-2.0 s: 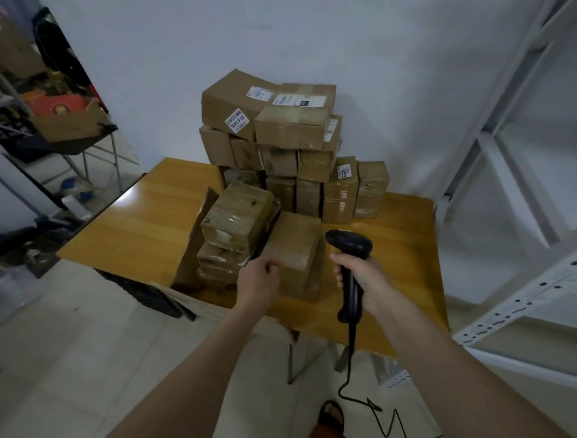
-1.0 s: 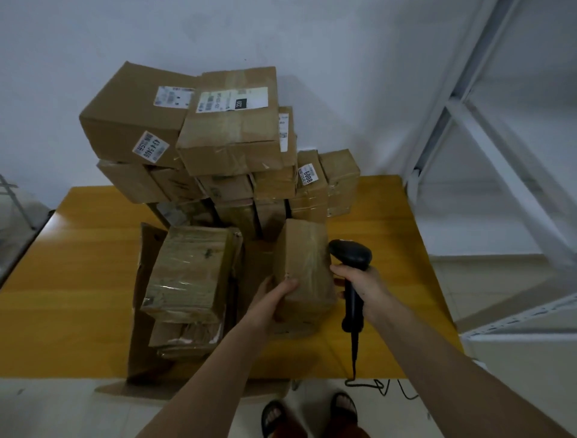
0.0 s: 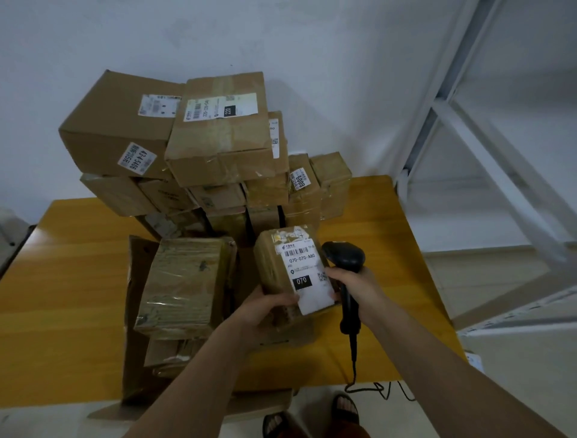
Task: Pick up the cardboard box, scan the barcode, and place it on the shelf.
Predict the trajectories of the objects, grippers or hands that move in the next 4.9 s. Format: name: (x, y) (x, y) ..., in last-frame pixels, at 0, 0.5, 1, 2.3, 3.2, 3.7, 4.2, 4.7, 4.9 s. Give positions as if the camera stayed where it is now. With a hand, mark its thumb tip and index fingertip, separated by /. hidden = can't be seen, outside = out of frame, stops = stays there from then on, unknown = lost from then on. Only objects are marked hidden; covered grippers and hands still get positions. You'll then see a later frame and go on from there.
black corded barcode scanner: (347, 269) (338, 249) (341, 262) outside outside outside (483, 320) (287, 295) (276, 291)
brown cardboard box labelled 070: (293, 273) (282, 245) (286, 246) outside outside outside stops
yellow-taped cardboard box labelled 010: (187, 285) (187, 285) (187, 285) (187, 285) (187, 285) (187, 285) (187, 285) (192, 274) (195, 273)
left hand: (305, 303)/(287, 281) (289, 281)/(261, 251) (293, 281)/(271, 252) outside outside outside (374, 314)/(377, 300) (221, 305)/(166, 274) (223, 311)/(158, 279)
right hand: (320, 269)/(325, 272) (313, 253)/(320, 266) (314, 266)/(322, 282) outside outside outside (455, 348)/(461, 348) (259, 312)/(264, 304) (246, 307)/(256, 297)

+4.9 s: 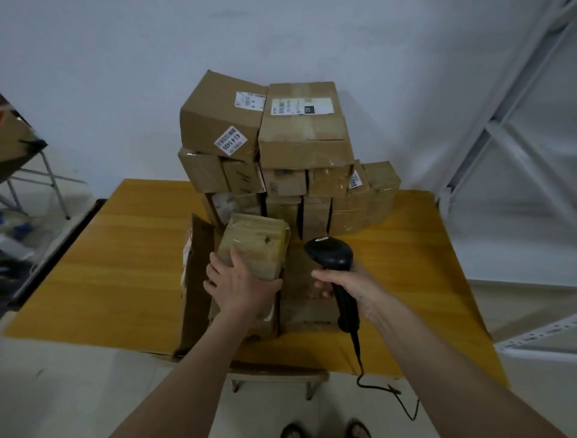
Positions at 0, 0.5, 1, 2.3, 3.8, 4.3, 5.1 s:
black corded barcode scanner: (335, 266) (379, 261) (390, 286) (406, 259) outside outside outside
yellow-taped cardboard box labelled 010: (254, 248) (319, 260) (338, 290) (335, 260) (496, 338) outside outside
left hand: (282, 279)/(230, 244) (340, 284)/(291, 250) (356, 306)/(319, 278) (342, 291)/(328, 273) (472, 355)/(470, 302) outside outside
right hand: (309, 274)/(315, 270) (349, 260)/(356, 255) (362, 285)/(370, 284) (382, 259)/(387, 267) outside outside outside

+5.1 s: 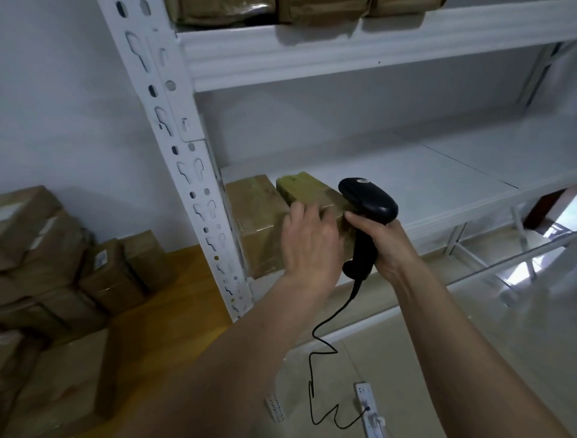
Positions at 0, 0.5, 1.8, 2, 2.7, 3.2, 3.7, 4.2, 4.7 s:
black corded barcode scanner: (368, 214) (344, 206) (94, 341) (58, 350) (24, 372) (81, 346) (92, 345) (72, 339) (48, 330)
yellow-taped cardboard box labelled 010: (316, 210) (301, 205) hidden hidden hidden hidden hidden hidden hidden
small cardboard box marked 2-2-3: outside outside outside outside outside (31, 402) (34, 382) (16, 359) (4, 357)
left hand: (341, 231)/(329, 207) (304, 221)/(295, 193) (69, 375)/(82, 381) (22, 393)/(36, 380) outside (36, 369)/(42, 370) (57, 401)/(14, 372) outside/(28, 369) outside
right hand: (344, 216)/(345, 210) (320, 206)/(325, 202) (65, 368)/(75, 360) (27, 376)/(40, 370) outside/(7, 393) (49, 361)/(68, 353) (59, 356)/(80, 350) (45, 350)/(57, 344) (17, 341)/(34, 333)

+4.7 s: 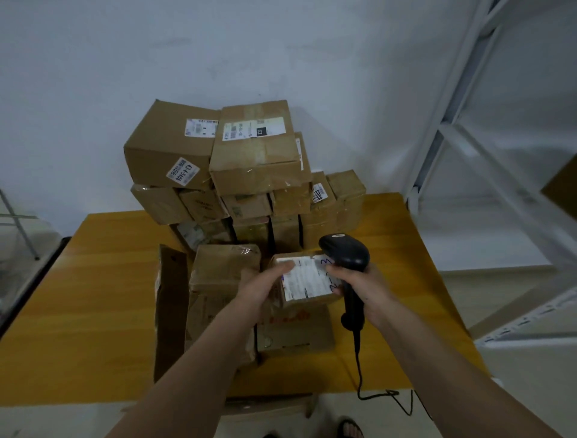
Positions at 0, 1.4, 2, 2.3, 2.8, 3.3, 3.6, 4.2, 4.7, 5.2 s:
black corded barcode scanner: (349, 264) (341, 262) (339, 263) (350, 282) (531, 363) outside outside hidden hidden hidden
small cardboard box marked 2-2-3: (305, 278) (291, 241) (276, 244) (297, 258) (437, 316) outside outside hidden hidden hidden
left hand: (296, 269)/(274, 276) (306, 258)/(258, 225) (285, 263)/(254, 228) (300, 273)/(277, 241) (431, 325)/(401, 287) outside outside unknown
right hand: (322, 267)/(329, 262) (316, 266)/(320, 266) (313, 269)/(322, 280) (324, 284)/(328, 291) (481, 346)/(489, 339) outside outside unknown

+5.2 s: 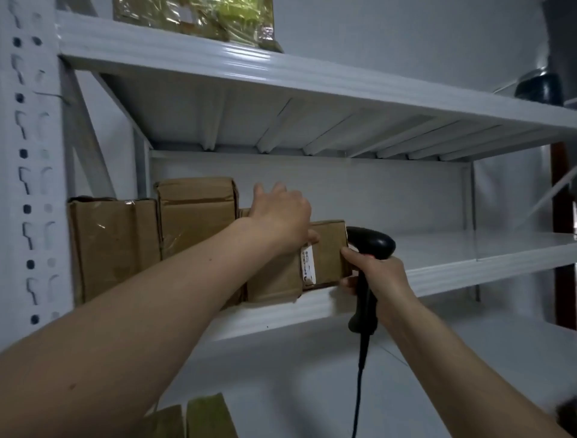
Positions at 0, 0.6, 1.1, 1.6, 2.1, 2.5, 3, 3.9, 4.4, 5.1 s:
black corded barcode scanner: (369, 255) (376, 266) outside outside outside outside outside outside outside outside
left hand: (323, 233)/(301, 223) (328, 221)/(328, 200) outside outside outside outside outside outside outside outside
right hand: (339, 251)/(345, 256) (346, 264)/(352, 264) outside outside outside outside outside outside outside outside

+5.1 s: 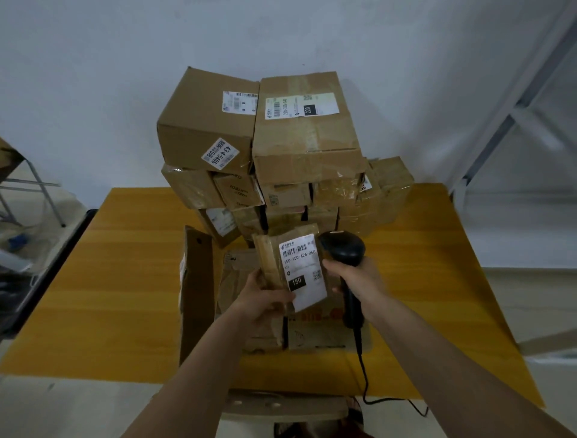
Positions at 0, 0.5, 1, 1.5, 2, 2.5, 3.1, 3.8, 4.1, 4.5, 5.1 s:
black corded barcode scanner: (346, 260) (341, 271) (339, 279) (460, 316) outside hidden hidden hidden hidden hidden hidden
taped cardboard box labelled 150: (290, 269) (277, 249) (289, 251) (379, 277) outside hidden hidden hidden hidden hidden hidden
left hand: (294, 303)/(269, 268) (288, 288)/(255, 253) (292, 294)/(274, 253) (377, 321)/(351, 260) outside unknown
right hand: (321, 259)/(326, 259) (314, 277)/(326, 292) (312, 287)/(323, 303) (426, 320)/(421, 307) outside unknown

